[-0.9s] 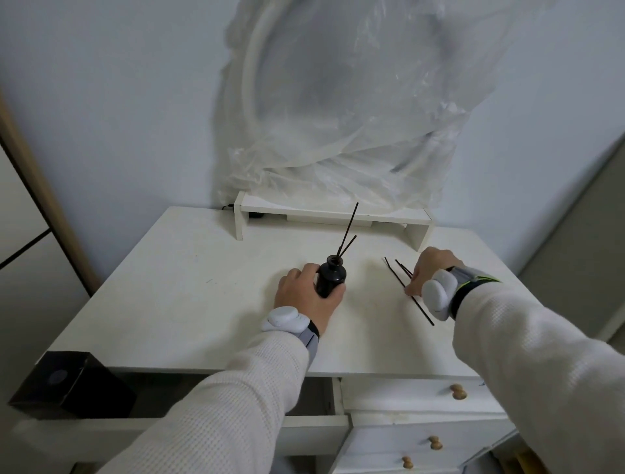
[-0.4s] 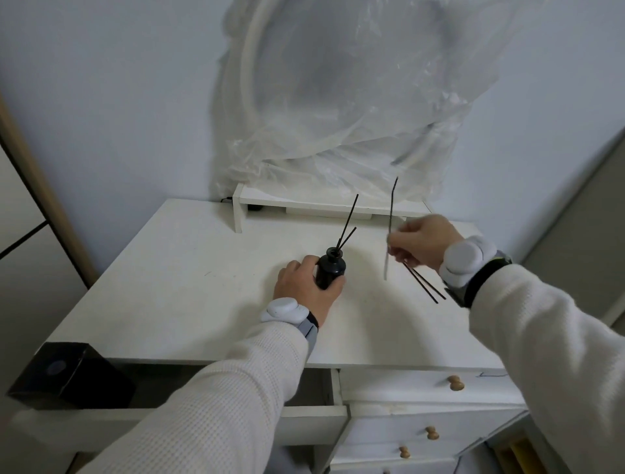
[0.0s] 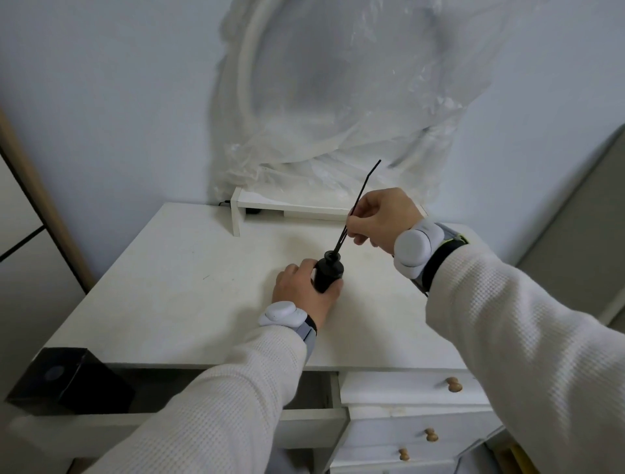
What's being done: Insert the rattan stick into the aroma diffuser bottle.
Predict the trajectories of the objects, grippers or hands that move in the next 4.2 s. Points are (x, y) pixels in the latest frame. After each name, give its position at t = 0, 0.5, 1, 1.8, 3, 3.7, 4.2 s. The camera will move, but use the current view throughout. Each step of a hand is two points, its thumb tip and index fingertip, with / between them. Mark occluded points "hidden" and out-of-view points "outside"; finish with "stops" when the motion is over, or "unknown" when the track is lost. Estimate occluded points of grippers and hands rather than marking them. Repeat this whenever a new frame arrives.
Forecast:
black rattan stick with bent tip: (355, 206) (345, 224) (337, 228) stops
straight black rattan stick: (413, 276) (413, 276) (413, 276) (400, 282) (347, 217) (347, 221) (335, 231)
right hand: (354, 224)/(352, 225) (342, 244)/(342, 248) (411, 284)/(424, 281) (418, 280)/(417, 280) (342, 232)/(347, 231) (344, 225)/(346, 222) (327, 245)/(344, 238)

